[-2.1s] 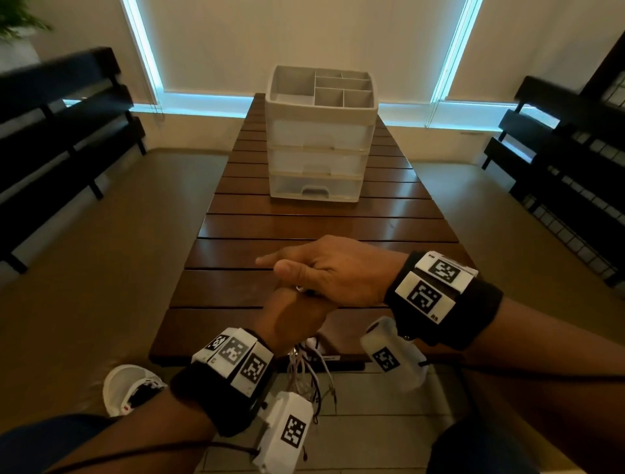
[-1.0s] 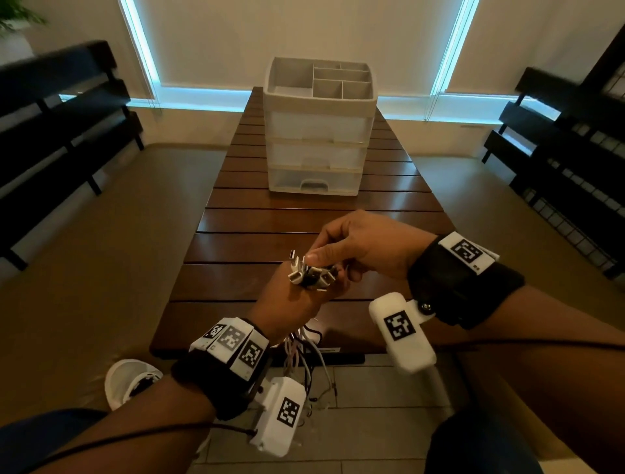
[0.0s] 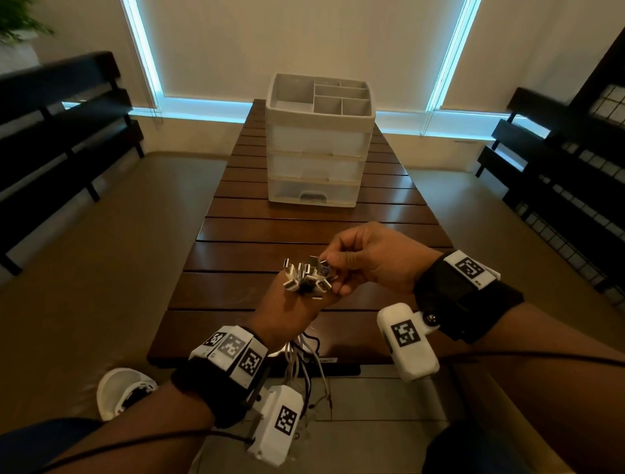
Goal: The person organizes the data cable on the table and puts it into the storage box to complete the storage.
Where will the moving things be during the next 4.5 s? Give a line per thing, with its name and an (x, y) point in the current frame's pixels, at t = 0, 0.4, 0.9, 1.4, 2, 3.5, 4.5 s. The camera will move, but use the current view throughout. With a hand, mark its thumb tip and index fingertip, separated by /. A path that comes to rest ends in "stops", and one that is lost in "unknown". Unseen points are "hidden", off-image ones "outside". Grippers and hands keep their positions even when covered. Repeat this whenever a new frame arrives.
bundle of white and black data cables: (307, 285) (302, 283) (305, 322) (288, 304) (292, 307) (305, 296) (314, 304)
right hand: (330, 256)/(321, 265) (278, 295)/(262, 253) (284, 308)/(278, 301) (278, 311)/(292, 326) (311, 315)/(314, 342) (329, 317)/(322, 299) (332, 309)/(323, 306)

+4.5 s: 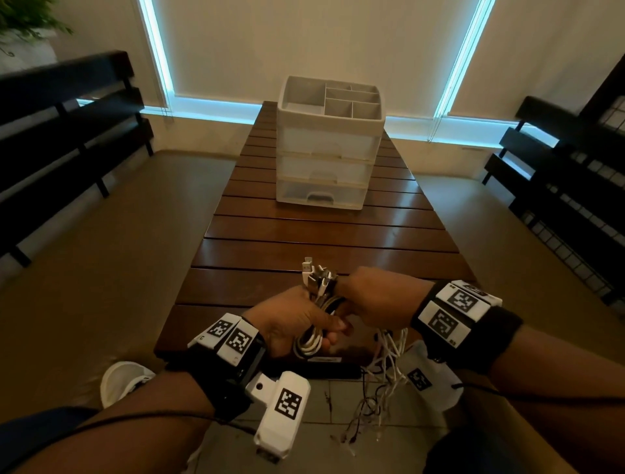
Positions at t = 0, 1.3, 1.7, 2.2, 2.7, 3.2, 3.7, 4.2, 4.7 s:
bundle of white and black data cables: (320, 303) (337, 277) (309, 312) (313, 316) (339, 280) (302, 314) (305, 304) (311, 307) (318, 304)
left hand: (341, 330)/(352, 317) (335, 253)/(334, 276) (335, 260)/(346, 274) (334, 262)/(345, 288) (333, 248)/(331, 282) (331, 254)/(330, 272) (319, 250)/(327, 265) (316, 250)/(332, 259) (321, 247)/(336, 258)
right hand: (338, 308)/(329, 305) (327, 288)/(324, 277) (326, 277)/(327, 286) (322, 277)/(320, 292) (335, 275)/(327, 279) (327, 249)/(328, 277) (326, 259)/(331, 269) (321, 265)/(326, 274) (321, 267)/(330, 272)

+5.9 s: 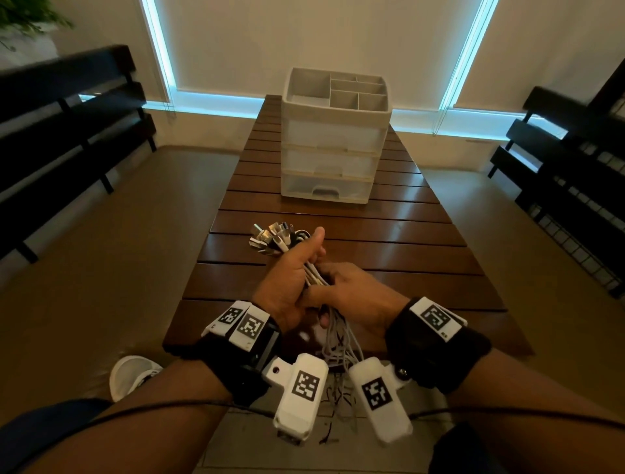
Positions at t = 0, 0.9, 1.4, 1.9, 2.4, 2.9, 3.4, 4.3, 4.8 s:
bundle of white and black data cables: (314, 279) (321, 283) (321, 294) (314, 263) (309, 288) (309, 277) (312, 292) (319, 298) (326, 277)
left hand: (323, 230)/(326, 253) (332, 243)/(341, 272) (344, 270)/(347, 283) (360, 258)/(340, 270) (307, 233)/(329, 256) (287, 214)/(298, 248) (295, 208)/(289, 251) (347, 254)/(360, 275) (356, 268)/(361, 285)
right hand: (299, 298)/(297, 293) (310, 315)/(315, 318) (309, 326)/(303, 319) (313, 323)/(323, 319) (303, 321)/(298, 304) (315, 291)/(310, 301) (331, 300)/(328, 319) (333, 324)/(328, 298) (324, 325)/(338, 291)

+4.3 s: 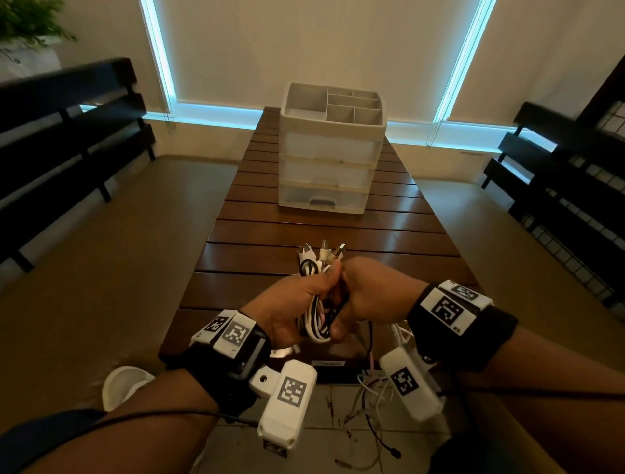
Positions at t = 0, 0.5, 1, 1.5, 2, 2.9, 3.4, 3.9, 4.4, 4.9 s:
bundle of white and black data cables: (315, 308) (322, 287) (318, 296) (326, 285) (324, 276) (312, 282) (313, 294) (313, 297) (317, 304) (325, 305)
left hand: (342, 264)/(356, 285) (352, 278)/(357, 294) (350, 264)/(346, 288) (357, 295)/(351, 299) (351, 305)/(353, 294) (341, 272)/(337, 293) (340, 266)/(341, 284) (333, 267)/(331, 286) (333, 261)/(335, 274) (340, 270)/(343, 279)
right hand: (329, 333)/(324, 308) (320, 334)/(334, 301) (344, 286)/(340, 296) (339, 277)/(350, 279) (318, 273)/(335, 302) (347, 259)/(335, 282) (349, 271)/(340, 287) (339, 277)/(337, 283) (338, 262)/(319, 273) (332, 266)/(314, 272)

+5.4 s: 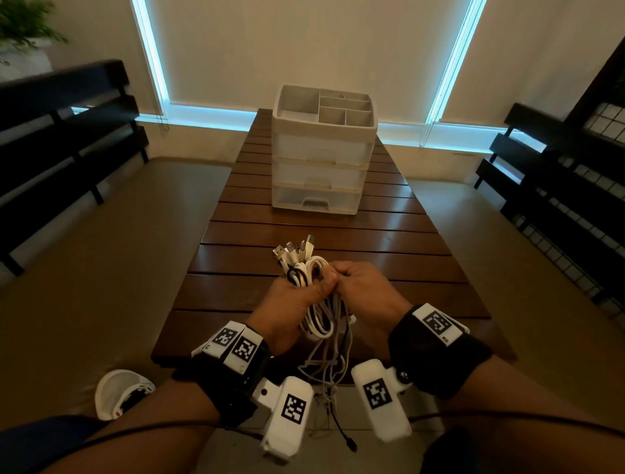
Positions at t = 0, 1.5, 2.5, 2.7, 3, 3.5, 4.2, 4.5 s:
bundle of white and black data cables: (317, 305) (308, 279) (310, 278) (312, 295) (309, 298) (295, 266) (288, 275) (286, 275)
left hand: (332, 275)/(337, 273) (331, 265)/(336, 277) (347, 276)/(343, 283) (334, 275)/(342, 285) (331, 269)/(323, 288) (341, 269)/(332, 274) (284, 229)/(291, 247) (291, 223)/(289, 246)
right hand: (325, 266)/(309, 279) (304, 337)/(304, 326) (304, 329)/(298, 321) (299, 331)/(295, 318) (302, 332)/(298, 325) (291, 289)/(286, 288) (296, 314)/(295, 309) (308, 312)/(305, 317)

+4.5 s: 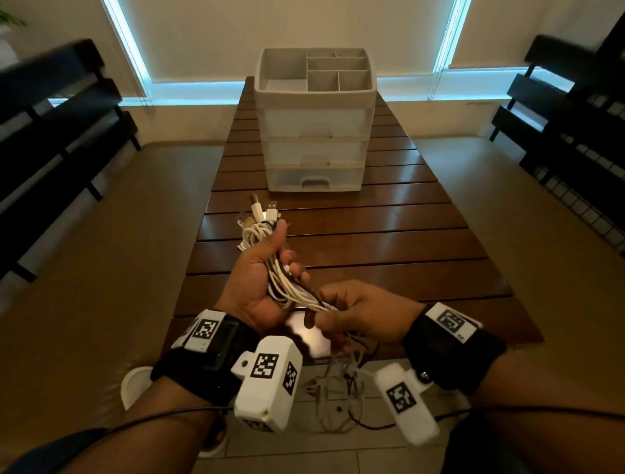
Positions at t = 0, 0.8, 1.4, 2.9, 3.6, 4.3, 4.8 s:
bundle of white and black data cables: (283, 281) (304, 302) (306, 291) (301, 281) (299, 300) (303, 281) (289, 277)
left hand: (283, 222)/(282, 250) (334, 299)/(349, 292) (336, 320)/(344, 293) (326, 285)/(326, 274) (320, 274)/(321, 280) (325, 295)/(328, 280) (321, 281)/(318, 275)
right hand: (311, 321)/(309, 323) (333, 313)/(331, 309) (329, 307)/(327, 272) (328, 277)/(324, 268) (298, 321)/(316, 334) (323, 291)/(314, 265) (325, 273)/(327, 285)

